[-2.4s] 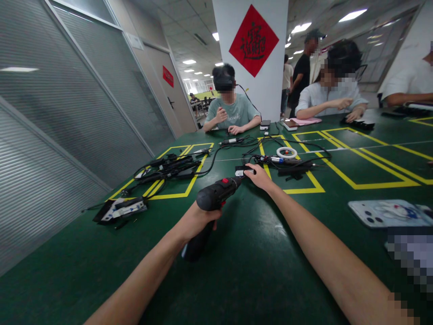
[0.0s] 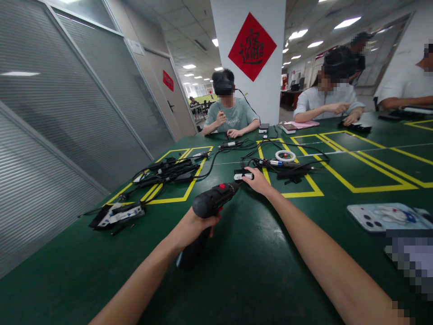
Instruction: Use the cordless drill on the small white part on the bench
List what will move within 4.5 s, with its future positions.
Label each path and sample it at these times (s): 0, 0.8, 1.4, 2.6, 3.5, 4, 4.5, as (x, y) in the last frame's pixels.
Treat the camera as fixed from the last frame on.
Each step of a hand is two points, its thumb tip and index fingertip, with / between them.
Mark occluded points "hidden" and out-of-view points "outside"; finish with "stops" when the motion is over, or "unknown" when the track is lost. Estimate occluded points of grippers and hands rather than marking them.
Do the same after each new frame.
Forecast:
black cordless drill: (208, 206) (240, 248) stops
small white part: (243, 177) (243, 177) (243, 177) (243, 177) (248, 175) stops
small black block: (241, 172) (241, 172) (241, 172) (240, 172) (220, 182) hidden hidden
left hand: (221, 219)/(223, 208) (234, 258)/(240, 230) (234, 196)/(231, 180) (244, 184)/(241, 166) (221, 189)/(216, 179) unknown
right hand: (244, 177)/(245, 168) (255, 165)/(253, 162) (259, 164)/(255, 164) (248, 159)/(242, 164) unknown

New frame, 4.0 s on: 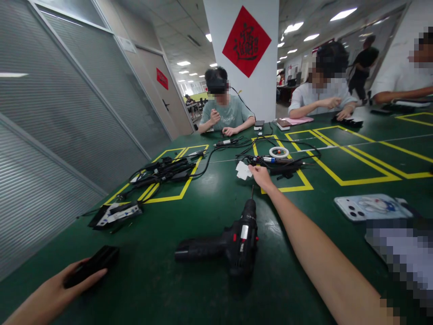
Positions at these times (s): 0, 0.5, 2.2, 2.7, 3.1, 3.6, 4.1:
small white part: (244, 171) (243, 172) hidden hidden hidden (95, 258) (95, 258)
right hand: (251, 166)/(250, 173) (249, 167)/(251, 174) (248, 166)/(246, 173) (248, 169)/(245, 172) (251, 172)/(247, 165) (251, 177)/(245, 167) (250, 178)/(243, 166)

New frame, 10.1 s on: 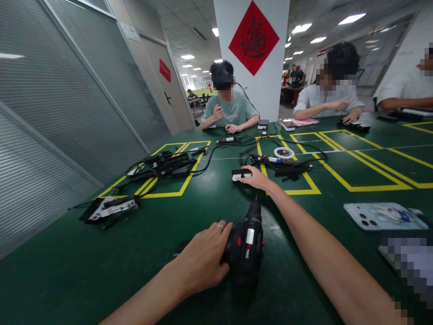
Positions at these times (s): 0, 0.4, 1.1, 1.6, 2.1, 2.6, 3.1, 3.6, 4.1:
black cordless drill: (239, 247) (237, 244) (186, 202) (198, 203) (202, 203) stops
left hand: (225, 262)/(238, 224) (225, 253)/(236, 231) (205, 214)/(211, 201) (209, 222)/(217, 208) (211, 221)/(219, 211) (213, 220)/(219, 211) (214, 218)/(218, 212) stops
right hand: (242, 181)/(242, 169) (254, 164)/(250, 163) (242, 179)/(243, 168) stops

